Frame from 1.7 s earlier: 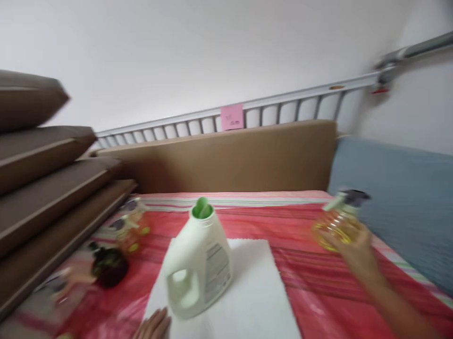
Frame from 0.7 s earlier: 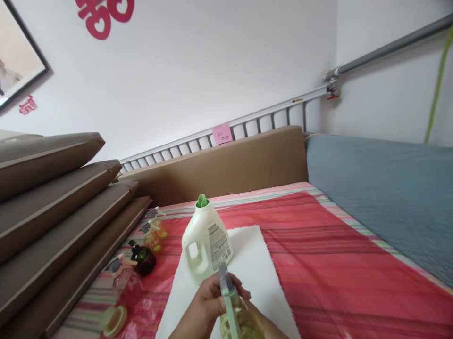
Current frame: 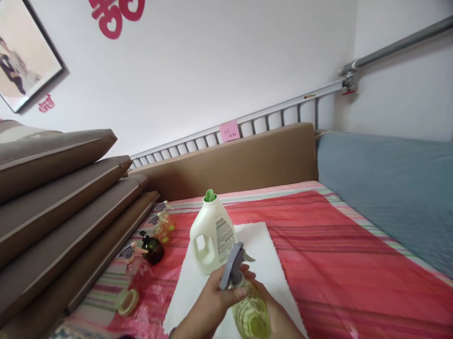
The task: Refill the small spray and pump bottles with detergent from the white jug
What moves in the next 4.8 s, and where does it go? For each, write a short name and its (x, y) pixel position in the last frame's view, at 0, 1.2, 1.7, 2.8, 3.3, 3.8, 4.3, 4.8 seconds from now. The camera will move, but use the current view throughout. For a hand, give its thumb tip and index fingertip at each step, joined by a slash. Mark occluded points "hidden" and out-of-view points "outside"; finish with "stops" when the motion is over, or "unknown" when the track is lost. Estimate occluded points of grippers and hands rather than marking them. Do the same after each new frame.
white detergent jug with green spout: (213, 234) (213, 234) (213, 234) (213, 234) (214, 235) (213, 236) (209, 276) (217, 271)
ribbed yellow spray bottle: (250, 311) (250, 308) (254, 327) (252, 305) (259, 298) (267, 287) (292, 263) (288, 229)
grey and green trigger spray head with tube: (234, 266) (226, 263) (239, 262) (167, 253) (184, 236) (186, 234) (177, 257) (190, 255)
left hand: (251, 289)/(246, 268) (240, 274)/(237, 259) (235, 287)/(245, 264) (197, 244)/(194, 255) (197, 236)/(194, 226) (200, 237)/(194, 222) (193, 269)/(195, 247) (198, 268)/(205, 244)
right hand: (249, 337)/(237, 271) (249, 336)/(244, 275) outside/(239, 292) outside/(245, 276) (261, 326)/(252, 269) (268, 311)/(263, 262) (286, 281)/(290, 243) (295, 244)/(282, 209)

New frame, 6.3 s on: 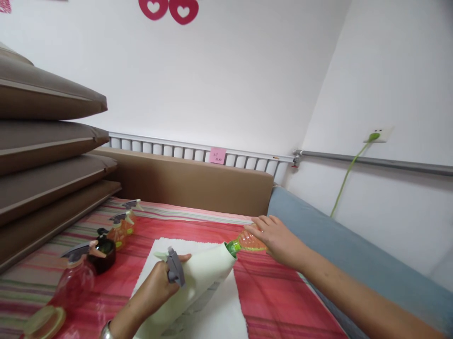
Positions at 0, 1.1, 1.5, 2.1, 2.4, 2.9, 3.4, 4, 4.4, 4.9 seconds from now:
white detergent jug with green spout: (194, 284) (192, 285) (192, 286) (197, 245) (194, 243) (196, 239) stops
ribbed yellow spray bottle: (253, 241) (242, 232) (244, 234) (262, 274) (244, 284) (223, 309) (219, 317) (224, 314) (226, 313) (233, 324)
grey and green trigger spray head with tube: (174, 267) (170, 269) (170, 272) (167, 237) (167, 243) (157, 247) (184, 236) (209, 269) (211, 270) (214, 268)
left hand: (178, 282)/(189, 257) (170, 288)/(185, 259) (170, 289)/(184, 259) (187, 236)/(178, 221) (185, 240)/(178, 229) (178, 240)/(174, 234) (196, 231)/(198, 223) (221, 267)/(225, 265) (225, 270)/(229, 277) (233, 275)/(231, 287)
right hand: (268, 240)/(246, 230) (256, 235)/(233, 228) (263, 237)/(235, 229) (259, 277)/(264, 258) (241, 289)/(245, 268) (226, 333)/(224, 288) outside/(220, 294) outside/(224, 289) outside/(226, 290) outside/(225, 294)

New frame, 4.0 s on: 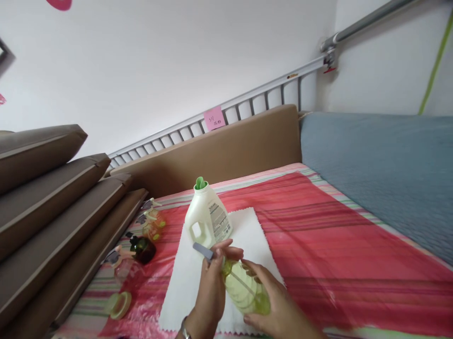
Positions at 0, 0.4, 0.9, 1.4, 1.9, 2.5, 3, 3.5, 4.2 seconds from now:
ribbed yellow spray bottle: (245, 287) (246, 288) (249, 301) (228, 282) (229, 282) (232, 287) (231, 287) (234, 294) outside
grey and green trigger spray head with tube: (205, 252) (207, 254) (209, 251) (186, 247) (184, 247) (188, 248) (188, 249) (187, 253) outside
left hand: (218, 247)/(229, 241) (222, 250)/(232, 255) (231, 254)/(233, 266) (203, 238)/(211, 251) (202, 240)/(209, 251) (206, 243)/(213, 255) (207, 243)/(214, 253) (219, 256)/(224, 256) (236, 335)/(237, 316)
right hand: (254, 315)/(242, 261) (254, 315)/(242, 264) (252, 327)/(239, 269) (245, 305)/(243, 269) (248, 297)/(240, 266) (250, 271)/(228, 286) (251, 280)/(237, 268) (248, 274)/(230, 286) (227, 329)/(218, 313)

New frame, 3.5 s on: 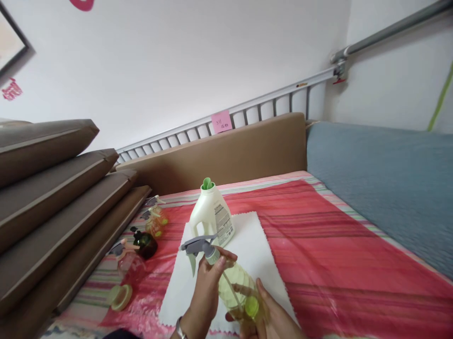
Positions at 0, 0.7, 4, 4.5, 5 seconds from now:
ribbed yellow spray bottle: (239, 291) outside (254, 231) stops
grey and green trigger spray head with tube: (199, 248) (199, 327) (252, 204) stops
left hand: (225, 255)/(229, 256) (238, 331)/(240, 313) (158, 312)/(170, 323) (145, 271)/(161, 299) (160, 273)/(181, 281)
right hand: (250, 275)/(231, 286) (230, 325)/(222, 309) (196, 305)/(195, 298) (232, 238)/(215, 250) (255, 319)/(241, 319)

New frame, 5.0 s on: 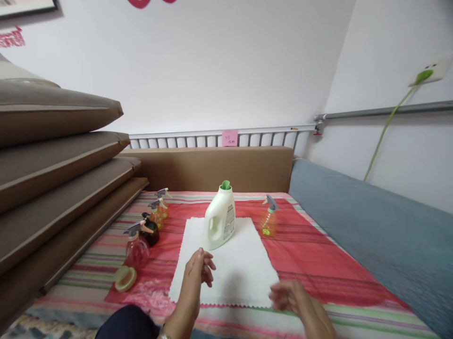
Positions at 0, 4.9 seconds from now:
ribbed yellow spray bottle: (268, 223) (220, 307)
grey and green trigger spray head with tube: (270, 203) (244, 295)
left hand: (202, 244)/(210, 256) (239, 331)/(230, 287)
right hand: (288, 267)/(267, 278) (251, 298)/(237, 296)

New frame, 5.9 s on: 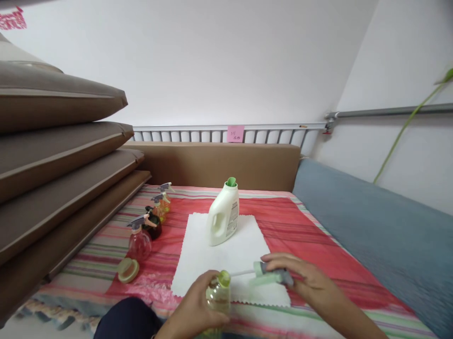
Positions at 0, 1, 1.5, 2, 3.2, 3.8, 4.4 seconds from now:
white detergent jug with green spout: (224, 214) (224, 214) (224, 214) (228, 216) hidden (263, 274) (265, 272)
ribbed yellow spray bottle: (217, 301) (209, 275) (182, 258) (178, 264) (209, 261) stops
grey and green trigger spray head with tube: (273, 276) (222, 275) (176, 260) (166, 266) (187, 259) stops
left hand: (227, 325)/(225, 279) (202, 288)/(212, 255) (182, 255)/(178, 242) (183, 264)/(173, 245) (212, 271)/(210, 248) (212, 274)/(212, 249) (214, 278)/(212, 250)
right hand: (274, 276)/(263, 276) (217, 278)/(206, 270) (217, 232)/(220, 229) (221, 212)/(220, 216) unknown

